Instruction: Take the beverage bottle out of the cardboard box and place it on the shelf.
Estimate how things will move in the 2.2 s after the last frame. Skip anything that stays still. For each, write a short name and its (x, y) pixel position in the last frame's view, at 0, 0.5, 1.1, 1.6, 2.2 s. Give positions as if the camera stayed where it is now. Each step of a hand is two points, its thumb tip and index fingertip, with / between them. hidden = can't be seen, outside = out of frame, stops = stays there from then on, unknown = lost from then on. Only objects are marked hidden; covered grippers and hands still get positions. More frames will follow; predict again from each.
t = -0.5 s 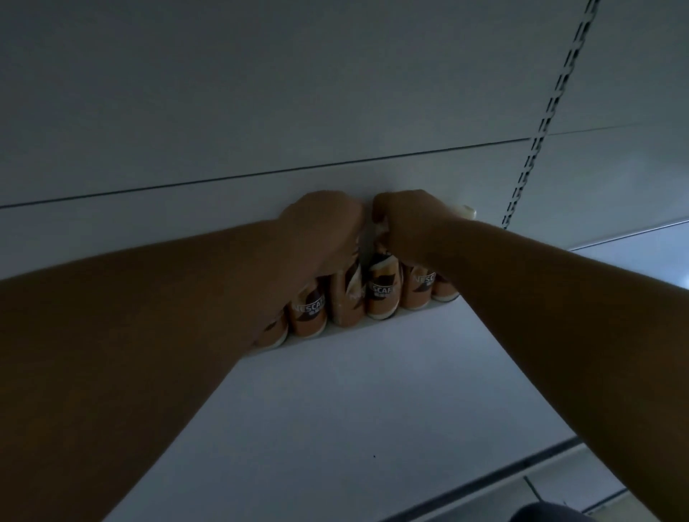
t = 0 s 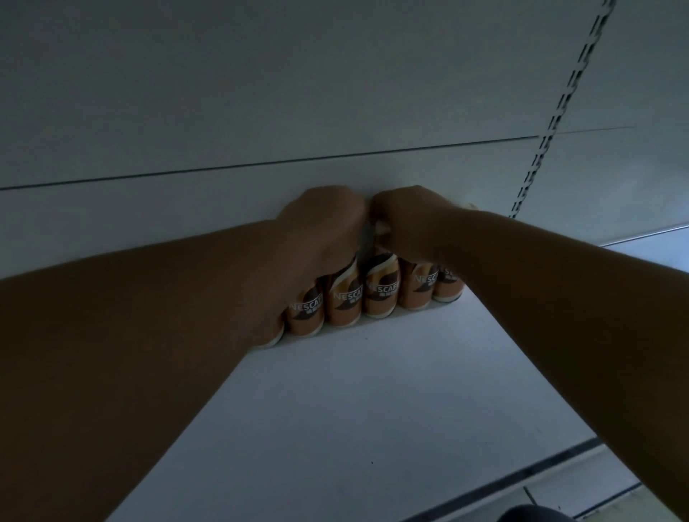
brown Nescafe coffee bottle: (343, 288) (344, 288) (353, 299) stops
brown Nescafe coffee bottle: (418, 278) (418, 278) (418, 278) (431, 270) (429, 270)
brown Nescafe coffee bottle: (448, 283) (448, 283) (448, 283) (467, 260) (467, 260)
left hand: (354, 228)/(355, 215) (350, 229)/(354, 216) (399, 224)/(405, 200) (450, 227)/(438, 209) (434, 220)/(429, 216)
right hand: (378, 229)/(372, 219) (379, 225)/(372, 215) (443, 209)/(439, 194) (456, 218)/(449, 201) (461, 218)/(452, 204)

